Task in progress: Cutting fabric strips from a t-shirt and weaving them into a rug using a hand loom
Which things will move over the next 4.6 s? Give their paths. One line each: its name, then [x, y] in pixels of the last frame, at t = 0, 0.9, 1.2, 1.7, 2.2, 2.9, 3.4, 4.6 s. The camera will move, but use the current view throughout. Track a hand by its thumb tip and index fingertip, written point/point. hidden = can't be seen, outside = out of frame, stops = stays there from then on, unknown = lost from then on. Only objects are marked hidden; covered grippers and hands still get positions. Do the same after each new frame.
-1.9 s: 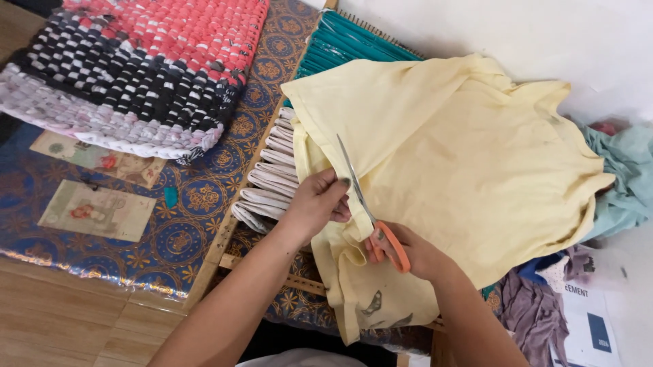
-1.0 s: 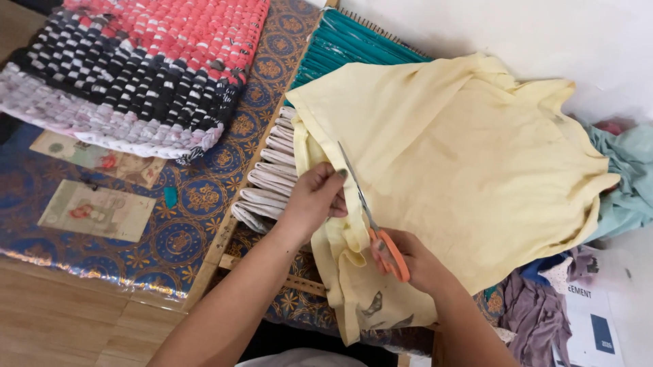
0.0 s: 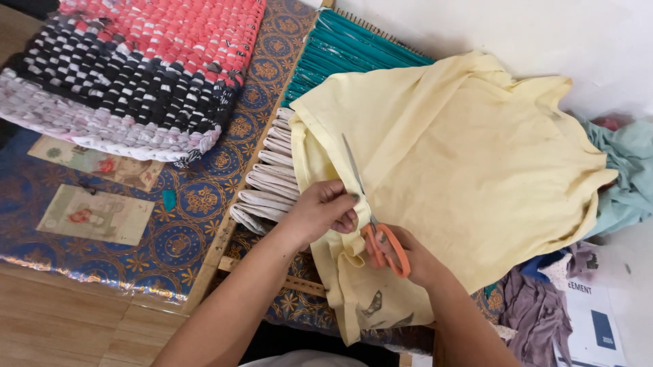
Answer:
left hand: [355, 201]/[355, 205] [353, 192]/[355, 194] [358, 204]/[358, 206] [353, 192]/[355, 195] [357, 200]/[359, 203] [349, 181]/[349, 189] [358, 204]/[359, 205] [357, 212]/[354, 201]
right hand: [371, 228]/[366, 253] [371, 236]/[373, 258] [370, 236]/[377, 259] [368, 242]/[369, 238] [378, 232]/[379, 257] [377, 245]/[382, 265] [380, 240]/[381, 261] [379, 242]/[373, 257]

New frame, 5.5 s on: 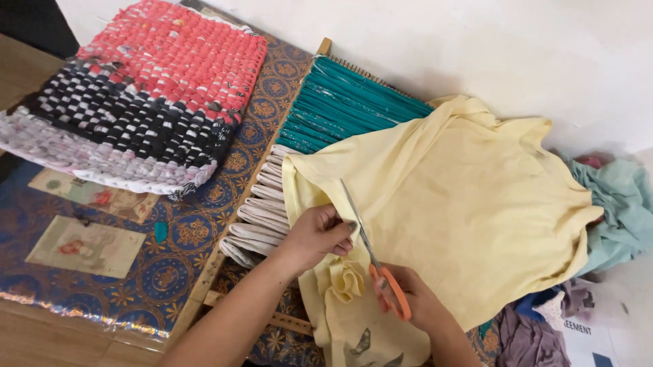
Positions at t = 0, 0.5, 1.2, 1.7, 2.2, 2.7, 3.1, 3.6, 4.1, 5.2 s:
orange-handled scissors: [373, 259] [375, 256] [378, 254] [379, 254] [386, 261] [384, 261] [388, 268] [384, 269] stops
left hand: [351, 229]/[354, 227] [351, 236]/[352, 238] [351, 236]/[351, 239] [358, 246]/[358, 247] [356, 242]/[358, 242] [358, 258]/[362, 258] [354, 240]/[353, 245] [357, 247]/[360, 248] [357, 261]/[360, 261] [357, 264]/[362, 260]
right hand: [376, 276]/[374, 292] [378, 274]/[379, 290] [386, 278]/[379, 283] [385, 275]/[386, 286] [393, 284]/[403, 295] [391, 282]/[395, 295] [403, 303]/[394, 299] [393, 292]/[385, 301] [391, 292]/[382, 301] [387, 297]/[386, 303]

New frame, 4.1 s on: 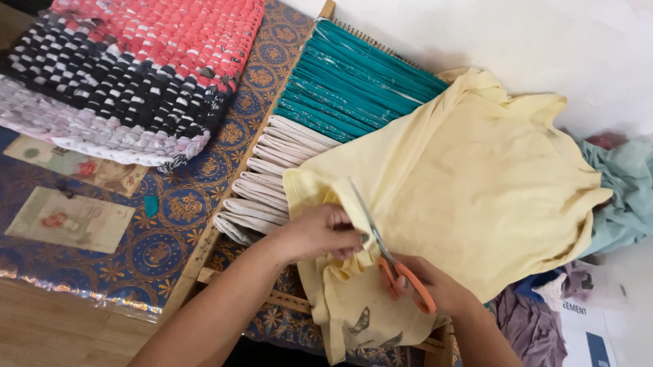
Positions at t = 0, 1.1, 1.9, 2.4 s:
right hand: [395, 277]/[385, 285] [391, 281]/[389, 288] [406, 282]/[403, 293] [399, 278]/[393, 286]

